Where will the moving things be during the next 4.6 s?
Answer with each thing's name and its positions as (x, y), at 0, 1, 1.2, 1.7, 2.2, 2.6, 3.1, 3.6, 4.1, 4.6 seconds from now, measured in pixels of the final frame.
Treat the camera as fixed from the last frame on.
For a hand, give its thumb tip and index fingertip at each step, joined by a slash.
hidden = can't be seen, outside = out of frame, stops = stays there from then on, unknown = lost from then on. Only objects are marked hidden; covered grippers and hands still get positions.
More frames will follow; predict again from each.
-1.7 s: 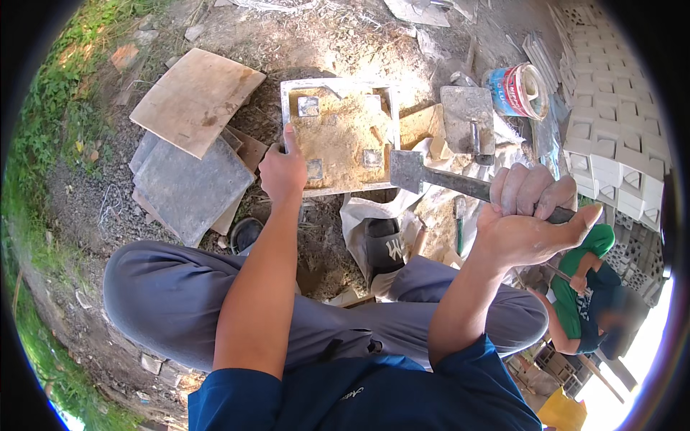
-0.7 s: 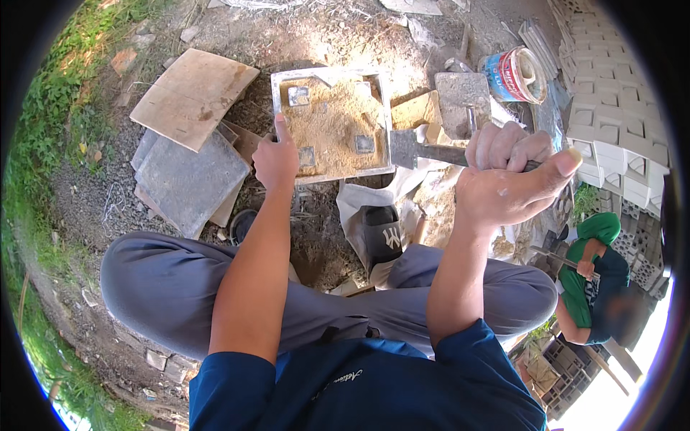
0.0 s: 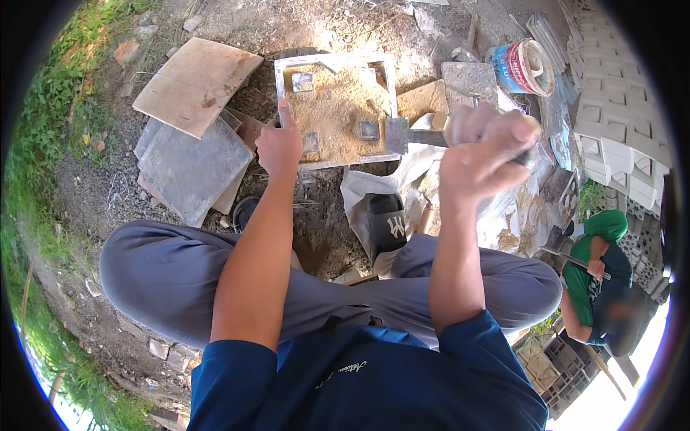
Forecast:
flat-headed metal tamping tool: (440, 139) (410, 138) (435, 139) (413, 100) (395, 99) (394, 97) (391, 103) (411, 96) (396, 90) (390, 97)
right hand: (522, 126)/(481, 145) (447, 100)/(433, 129) (502, 125)/(475, 153) (473, 46)/(456, 91) (436, 46)/(429, 89) (411, 44)/(410, 86) (426, 50)/(425, 98) (450, 38)/(451, 91) (406, 21)/(416, 70) (383, 41)/(389, 82)

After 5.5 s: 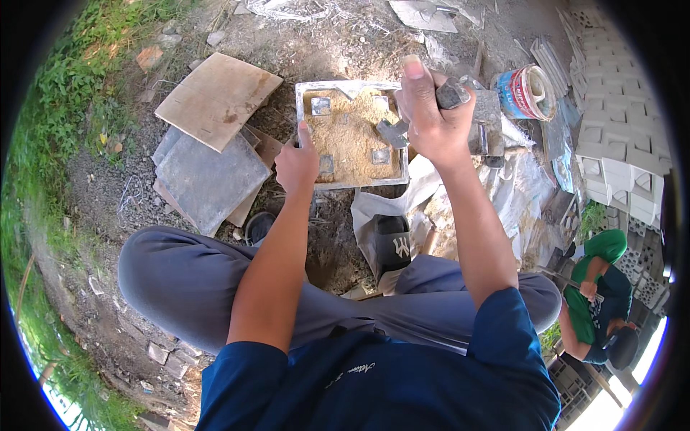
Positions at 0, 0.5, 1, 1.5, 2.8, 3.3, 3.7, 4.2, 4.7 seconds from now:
flat-headed metal tamping tool: (406, 125) (460, 153) (440, 173) (457, 178) (462, 160) (450, 141) (432, 133) (410, 122) (405, 116)
right hand: (407, 69)/(407, 105) (540, 117)/(503, 152) (498, 145)/(468, 168) (537, 163)/(499, 189) (525, 123)/(499, 158) (483, 96)/(472, 133) (466, 79)/(462, 120) (409, 58)/(417, 100) (405, 48)/(411, 90)

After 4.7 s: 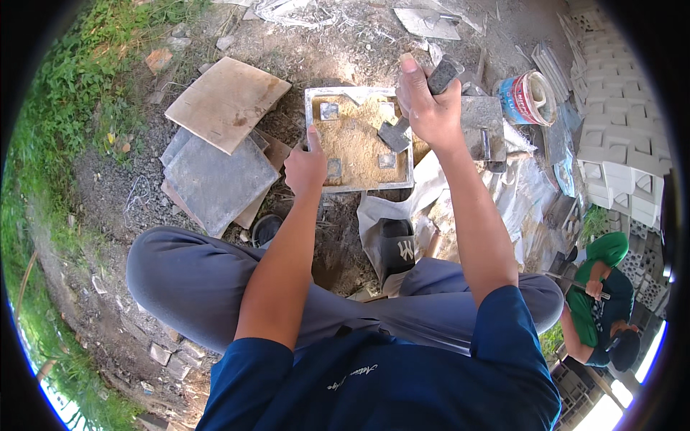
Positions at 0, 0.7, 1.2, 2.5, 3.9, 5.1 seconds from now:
flat-headed metal tamping tool: (408, 121) (422, 127) (409, 122) (413, 95) (422, 159) (423, 150)
right hand: (406, 56)/(413, 96) (432, 68)/(434, 114) (401, 65)/(412, 106) (388, 80)/(398, 117) (516, 124)/(472, 151) (515, 110)/(484, 121)

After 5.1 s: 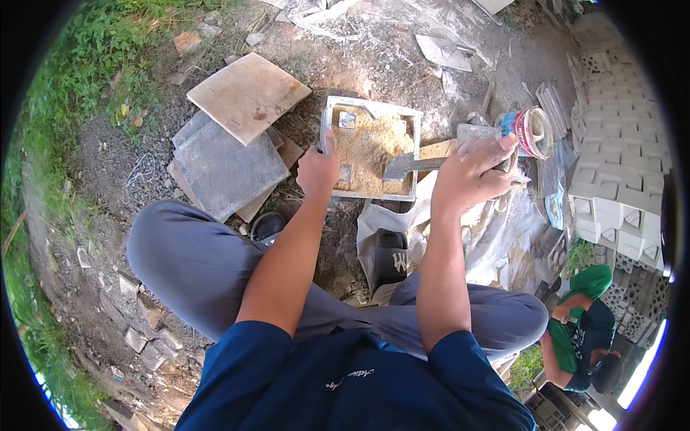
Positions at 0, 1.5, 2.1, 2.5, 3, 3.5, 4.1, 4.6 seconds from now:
flat-headed metal tamping tool: (436, 164) (434, 177) (452, 198) (451, 192) (465, 201) (448, 190) (446, 186) (462, 196)
right hand: (516, 138)/(489, 145) (502, 145)/(475, 182) (506, 196)/(492, 218) (502, 193)/(492, 217) (509, 219)/(497, 236) (487, 196)/(478, 219) (489, 196)/(478, 219) (513, 212)/(496, 232)

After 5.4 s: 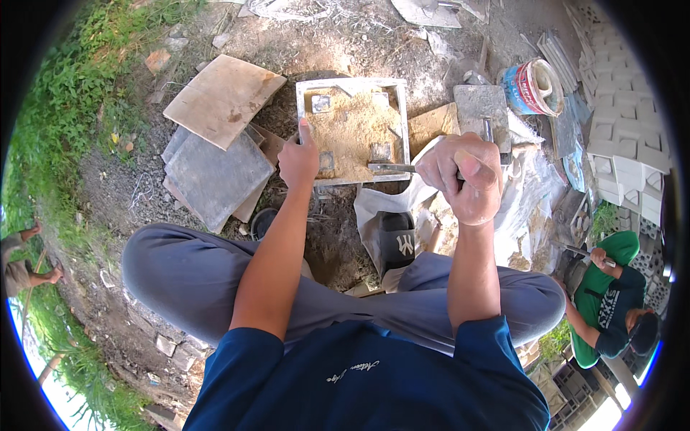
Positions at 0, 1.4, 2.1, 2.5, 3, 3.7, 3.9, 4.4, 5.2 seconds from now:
flat-headed metal tamping tool: (414, 169) (423, 185) (415, 177) (406, 177) (421, 161) (416, 189) (421, 177) (422, 191) (416, 185)
right hand: (461, 171)/(456, 199) (474, 201)/(471, 219) (467, 186)/(463, 208) (413, 206)/(439, 204) (459, 125)/(449, 159) (532, 207)/(449, 208) (508, 175)/(437, 194) (457, 181)/(451, 211) (488, 165)/(456, 197)

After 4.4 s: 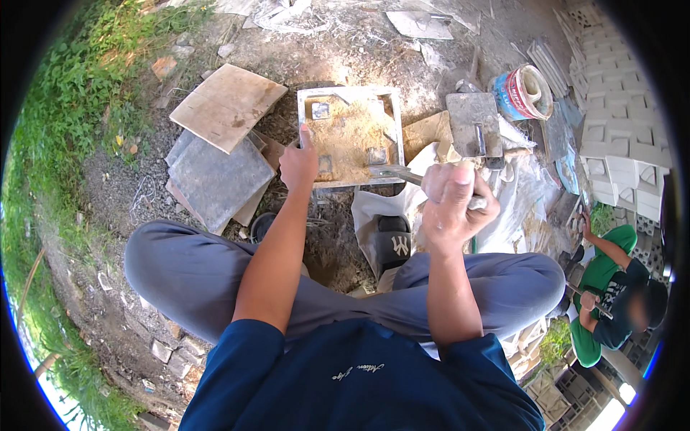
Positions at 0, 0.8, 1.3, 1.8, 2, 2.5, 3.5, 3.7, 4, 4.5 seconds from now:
flat-headed metal tamping tool: (419, 181) (414, 174) (402, 166) (392, 153) (376, 149) (349, 137) (343, 148) (345, 149) (345, 156) (322, 154)
right hand: (451, 169)/(447, 201) (477, 152)/(451, 185) (440, 135)/(425, 165) (423, 106)/(405, 143) (423, 100)/(406, 141) (367, 80)/(364, 121) (349, 100)/(368, 143) (385, 107)/(404, 156) (403, 155)/(413, 172) (353, 120)/(359, 154)

